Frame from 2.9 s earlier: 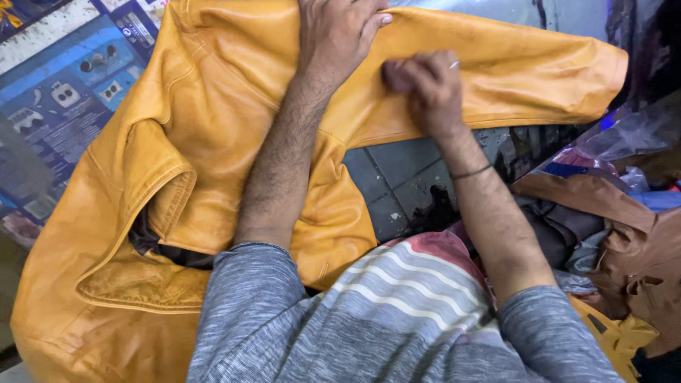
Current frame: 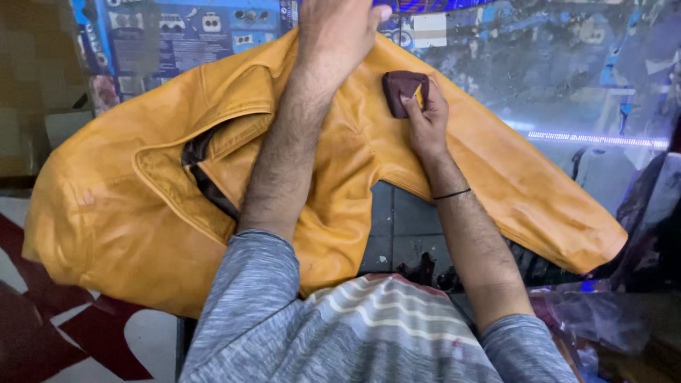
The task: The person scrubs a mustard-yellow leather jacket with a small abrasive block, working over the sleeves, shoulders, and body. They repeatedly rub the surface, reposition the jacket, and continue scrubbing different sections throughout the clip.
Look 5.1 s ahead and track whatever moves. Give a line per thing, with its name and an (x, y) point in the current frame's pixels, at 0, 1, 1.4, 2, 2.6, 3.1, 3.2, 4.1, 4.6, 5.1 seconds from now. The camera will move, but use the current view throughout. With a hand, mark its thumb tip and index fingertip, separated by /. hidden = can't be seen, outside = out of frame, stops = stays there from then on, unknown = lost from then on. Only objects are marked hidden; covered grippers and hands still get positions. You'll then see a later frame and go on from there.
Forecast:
mustard-yellow leather jacket: (325, 170) (284, 164) (291, 159) stops
small maroon abrasive block: (405, 93) (367, 96) (400, 53) (379, 51) (368, 53) (376, 74) (393, 115) (417, 70) (426, 131) (410, 134)
left hand: (385, 9)/(368, 1) (345, 76)/(338, 54) (350, 80)/(338, 62) (339, 49)/(329, 28) (341, 49)/(333, 31) (340, 47)/(327, 33) (339, 46)/(329, 38) (341, 48)/(331, 53) (394, 178)/(399, 153) (374, 180)/(385, 173)
right hand: (407, 96)/(410, 79) (381, 96)/(368, 88) (401, 56)/(402, 40) (394, 64)/(381, 49) (383, 56)/(372, 42) (385, 86)/(370, 82) (406, 114)/(389, 112) (426, 90)/(413, 72) (441, 119)/(439, 105) (424, 140)/(409, 135)

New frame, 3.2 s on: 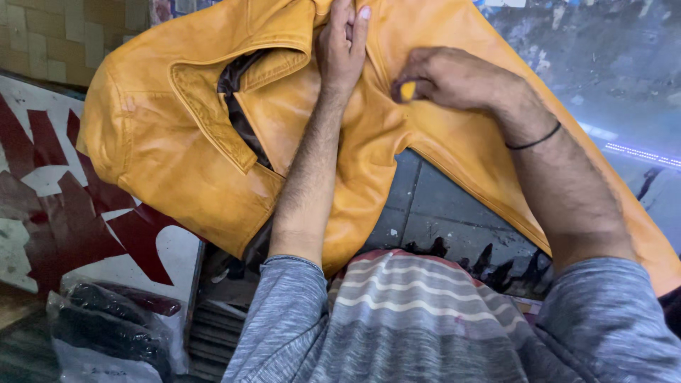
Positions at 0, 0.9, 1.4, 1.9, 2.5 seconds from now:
small maroon abrasive block: (405, 90) (438, 46) (438, 113) (419, 112) (432, 141)
left hand: (362, 13)/(352, 3) (364, 16)/(354, 21) (399, 160)/(406, 133) (378, 159)/(391, 153) (379, 159)/(390, 155)
right hand: (419, 91)/(402, 87) (445, 69)/(433, 48) (455, 103)/(456, 87) (434, 121)/(419, 113) (445, 149)/(428, 141)

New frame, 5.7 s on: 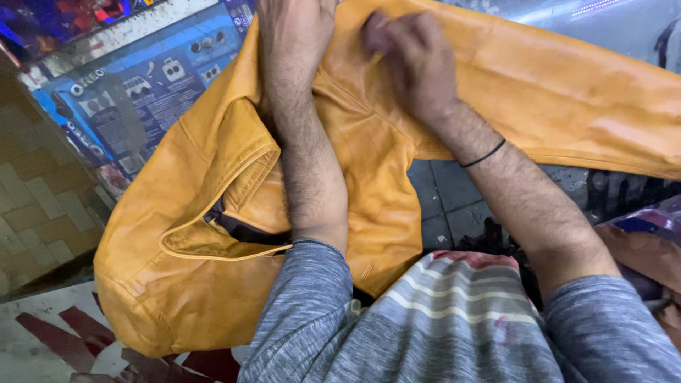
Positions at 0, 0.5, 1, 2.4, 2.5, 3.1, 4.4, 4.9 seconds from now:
mustard-yellow leather jacket: hidden hidden (293, 143) (293, 143) (293, 143) (293, 143) (362, 156) (383, 156)
small maroon abrasive block: (375, 32) (425, 59) (465, 133) outside outside (637, 171) outside outside
right hand: (386, 64)/(377, 47) (437, 81)/(432, 56) (496, 131)/(494, 111) outside outside (658, 174)/(675, 163) outside outside

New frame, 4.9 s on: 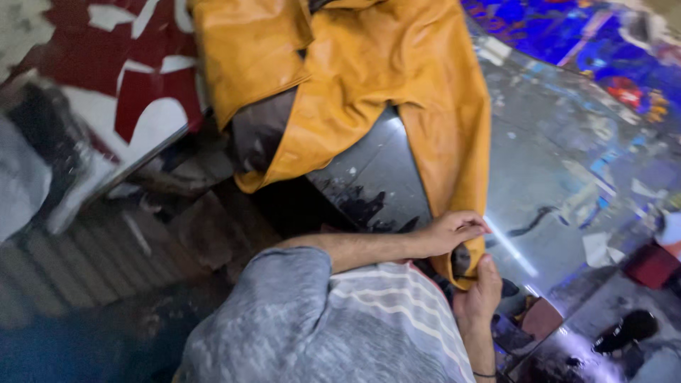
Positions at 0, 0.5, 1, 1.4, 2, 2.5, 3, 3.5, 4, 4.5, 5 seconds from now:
mustard-yellow leather jacket: (351, 74) (355, 64) (362, 62) (357, 64) (358, 53) (354, 51) (352, 73) (360, 62) (394, 89) (374, 83) (380, 84)
small maroon abrasive block: (541, 317) (541, 317) (541, 317) (541, 317) (541, 317) (541, 317) (541, 317) (541, 317) (541, 317) (579, 341) (575, 365)
left hand: (486, 229)/(493, 228) (462, 242)/(468, 226) (469, 247)/(476, 235) (466, 263)/(479, 236) (486, 225)/(481, 221) (506, 222)/(505, 216) (463, 240)/(478, 215) (459, 216)/(466, 215) (492, 246)/(509, 232) (490, 247)/(502, 245) (506, 225)/(517, 248)
right hand: (490, 258)/(477, 254) (486, 245)/(474, 235) (496, 244)/(487, 235) (500, 249)/(492, 238) (492, 251)/(485, 229) (478, 247)/(475, 240) (509, 250)/(495, 226) (508, 257)/(497, 237) (502, 291)/(528, 292) (575, 343)/(597, 344) (573, 367)/(590, 367)

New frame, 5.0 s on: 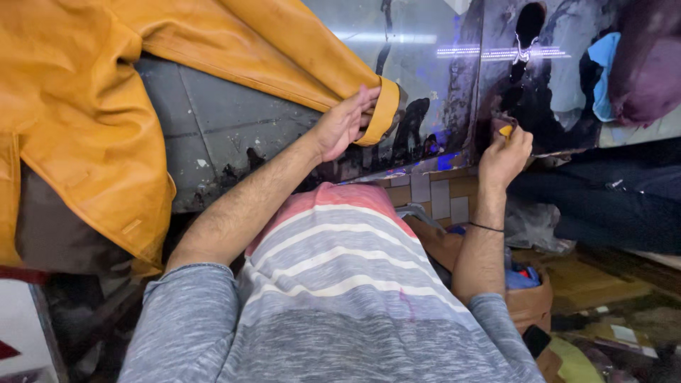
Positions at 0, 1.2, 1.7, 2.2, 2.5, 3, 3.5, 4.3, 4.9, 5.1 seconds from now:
mustard-yellow leather jacket: (96, 80) (103, 42) (106, 34) outside outside outside outside outside (37, 16) (24, 23)
small maroon abrasive block: (502, 130) (370, 152) (427, 126) (413, 132) (410, 134) (410, 132) (405, 125) (432, 124) (344, 144) (354, 115)
left hand: (361, 86)/(390, 90) (345, 72)/(395, 102) (381, 128)/(381, 105) (398, 139)/(394, 112) (400, 145)/(391, 107) (395, 142)/(384, 111) (393, 137)/(379, 122) (353, 108)/(346, 98) (291, 64)/(345, 87) (290, 62)/(351, 88)
right hand: (502, 132)/(512, 121) (382, 146)/(382, 129) (435, 136)/(439, 115) (419, 151)/(424, 129) (419, 148)/(426, 129) (421, 148)/(419, 126) (419, 140)/(411, 125) (437, 130)/(440, 113) (351, 135)/(337, 128) (362, 117)/(348, 109)

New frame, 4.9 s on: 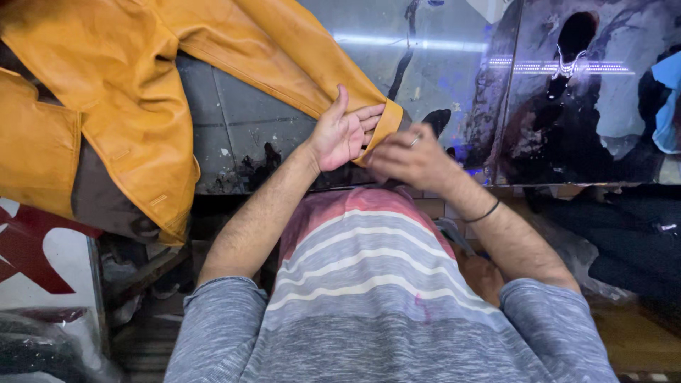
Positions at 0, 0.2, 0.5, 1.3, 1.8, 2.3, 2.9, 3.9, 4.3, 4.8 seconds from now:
mustard-yellow leather jacket: (133, 69) (124, 78) (133, 76) (148, 50) (137, 68) (121, 88) (115, 97) (132, 81) (126, 110) (164, 120)
small maroon abrasive block: (381, 168) (394, 140) (390, 138) (426, 149) (423, 136) (392, 123) (394, 123) (375, 163) (437, 150) (439, 153)
left hand: (339, 87)/(389, 109) (338, 85)/(394, 113) (341, 92)/(392, 117) (352, 107)/(363, 121) (362, 136)/(363, 112) (333, 95)/(385, 119) (332, 95)/(387, 120) (336, 97)/(385, 122) (357, 97)/(387, 104) (360, 164)/(368, 145)
right hand: (389, 161)/(376, 153) (401, 143)/(389, 135) (402, 136)/(388, 128) (440, 148)/(433, 130) (432, 135)/(431, 123) (394, 136)/(380, 128) (387, 145)/(375, 136) (393, 153)/(379, 146) (448, 145)/(446, 130) (445, 161)/(448, 142)

